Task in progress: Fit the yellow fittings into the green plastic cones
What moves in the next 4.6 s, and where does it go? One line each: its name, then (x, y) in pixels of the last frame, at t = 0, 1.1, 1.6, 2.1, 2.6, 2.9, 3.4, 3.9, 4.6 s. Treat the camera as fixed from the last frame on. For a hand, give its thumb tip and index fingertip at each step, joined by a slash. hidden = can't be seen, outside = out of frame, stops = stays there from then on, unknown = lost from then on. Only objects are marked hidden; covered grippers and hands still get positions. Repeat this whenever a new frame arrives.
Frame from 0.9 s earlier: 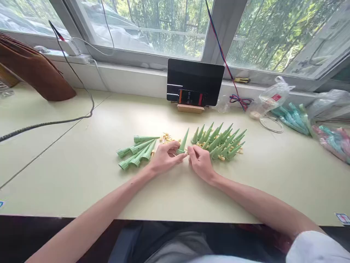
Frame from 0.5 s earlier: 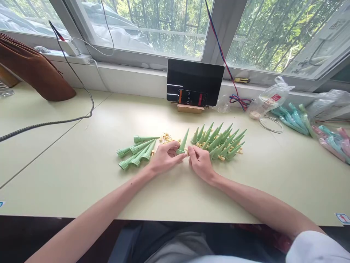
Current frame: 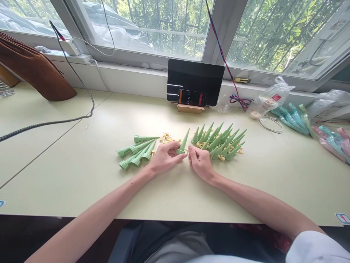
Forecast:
right hand: (189, 147)/(192, 161) (190, 146)/(192, 161) (187, 148)/(190, 152) (186, 149)/(189, 154) stops

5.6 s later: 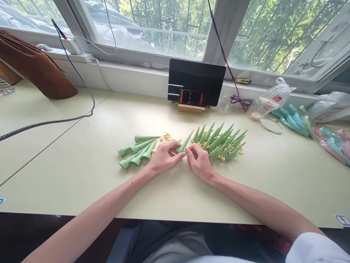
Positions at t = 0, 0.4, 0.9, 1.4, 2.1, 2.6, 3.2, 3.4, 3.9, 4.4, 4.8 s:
green plastic cone: (185, 143) (185, 143) (186, 143) (187, 144) (178, 133) (179, 133) (175, 129) (176, 130) (181, 139) (181, 138) (183, 140)
small yellow fitting: hidden hidden (187, 152) (188, 152) (183, 141) (184, 141) (180, 137) (181, 138) (187, 146) (186, 146) (188, 148)
left hand: (187, 156)/(183, 150) (187, 156)/(183, 150) (187, 156)/(183, 150) (187, 156)/(185, 150) (184, 145)/(178, 141) (184, 146)/(179, 141) (180, 142)/(175, 138) (181, 142)/(176, 139) (186, 151)/(181, 145) (186, 152)/(180, 147) (187, 152)/(183, 148)
right hand: (185, 150)/(187, 156) (186, 149)/(188, 156) (188, 147)/(191, 157) (190, 147)/(192, 159) (172, 182)/(178, 177) (168, 214)/(174, 188) (184, 155)/(188, 163) (185, 156)/(184, 155) (189, 151)/(189, 143) (188, 151)/(188, 143) (188, 151)/(186, 146)

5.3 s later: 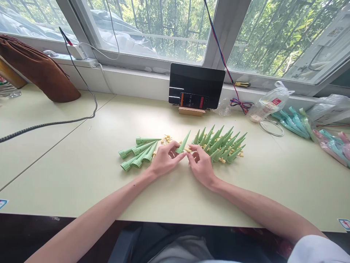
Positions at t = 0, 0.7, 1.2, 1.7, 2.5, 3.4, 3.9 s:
green plastic cone: (184, 143) (186, 144) (189, 145) (191, 145) (190, 146) (187, 143) (190, 146)
small yellow fitting: (188, 150) (186, 151) (186, 152) (186, 153) (187, 154) (181, 147) (183, 148)
left hand: (186, 155)/(182, 149) (185, 153)/(184, 146) (183, 154)/(187, 145) (185, 157)/(189, 145) (189, 158)/(191, 145) (180, 143)/(183, 143) (183, 144)/(182, 147)
right hand: (188, 153)/(187, 148) (187, 153)/(187, 160) (185, 154)/(187, 160) (185, 155)/(184, 157) (190, 153)/(186, 159) (185, 155)/(191, 142) (184, 156)/(187, 139)

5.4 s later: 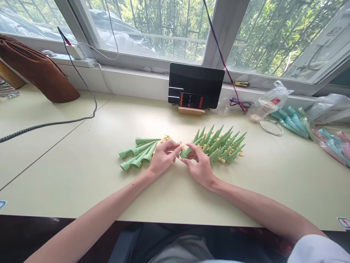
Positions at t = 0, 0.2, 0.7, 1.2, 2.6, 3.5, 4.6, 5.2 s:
green plastic cone: (189, 150) (189, 150) (190, 150) (189, 151) (192, 155) (188, 157) (184, 156) (186, 158)
left hand: (184, 148)/(180, 149) (184, 149)/(180, 151) (184, 150)/(180, 152) (183, 150)/(180, 151) (186, 153)/(185, 152) (187, 154)/(187, 154) (186, 151)/(180, 153) (186, 152)/(184, 151)
right hand: (183, 158)/(185, 145) (183, 159)/(186, 144) (184, 160)/(186, 141) (186, 157)/(185, 141) (197, 150)/(187, 155) (197, 147)/(194, 158) (188, 151)/(187, 148) (188, 150)/(186, 147)

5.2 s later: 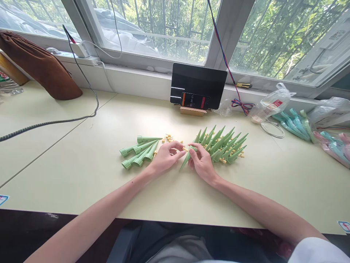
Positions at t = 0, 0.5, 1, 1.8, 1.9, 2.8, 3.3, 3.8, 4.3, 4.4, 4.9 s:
green plastic cone: (187, 158) (188, 159) (189, 159) (193, 160) (194, 160) (193, 157) (192, 148) stops
small yellow fitting: (186, 150) (186, 151) (187, 151) (188, 153) (188, 153) (185, 149) (181, 144) (181, 145) (183, 146) stops
left hand: (187, 152)/(185, 150) (188, 153)/(184, 153) (188, 153)/(184, 153) (189, 156)/(187, 155) (189, 156)/(188, 155) (188, 155)/(191, 145) (186, 148)/(183, 144) (187, 150)/(183, 148) (185, 145)/(182, 149) (184, 143)/(180, 149) (185, 144)/(177, 158)
right hand: (190, 149)/(188, 147) (189, 150)/(188, 147) (192, 149)/(188, 148) (193, 147)/(188, 145) (193, 147)/(188, 144) (194, 146)/(187, 143) (189, 151)/(187, 143) (189, 150)/(190, 157) (188, 150)/(192, 155) (187, 151)/(192, 155) (187, 152)/(187, 153)

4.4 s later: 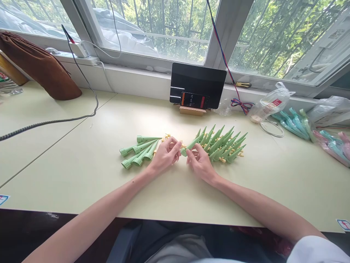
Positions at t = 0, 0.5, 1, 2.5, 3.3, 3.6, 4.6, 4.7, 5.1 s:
small yellow fitting: (182, 146) (182, 147) (183, 150) (187, 154) (187, 154) stops
left hand: (184, 143)/(179, 149) (184, 143)/(176, 157) (186, 147)/(177, 158) (186, 155)/(185, 160) (187, 148)/(182, 164) (187, 152)/(181, 166) (189, 157)/(182, 165) stops
right hand: (186, 151)/(192, 155) (187, 152)/(186, 152) (187, 152)/(187, 155) (193, 147)/(188, 154) stops

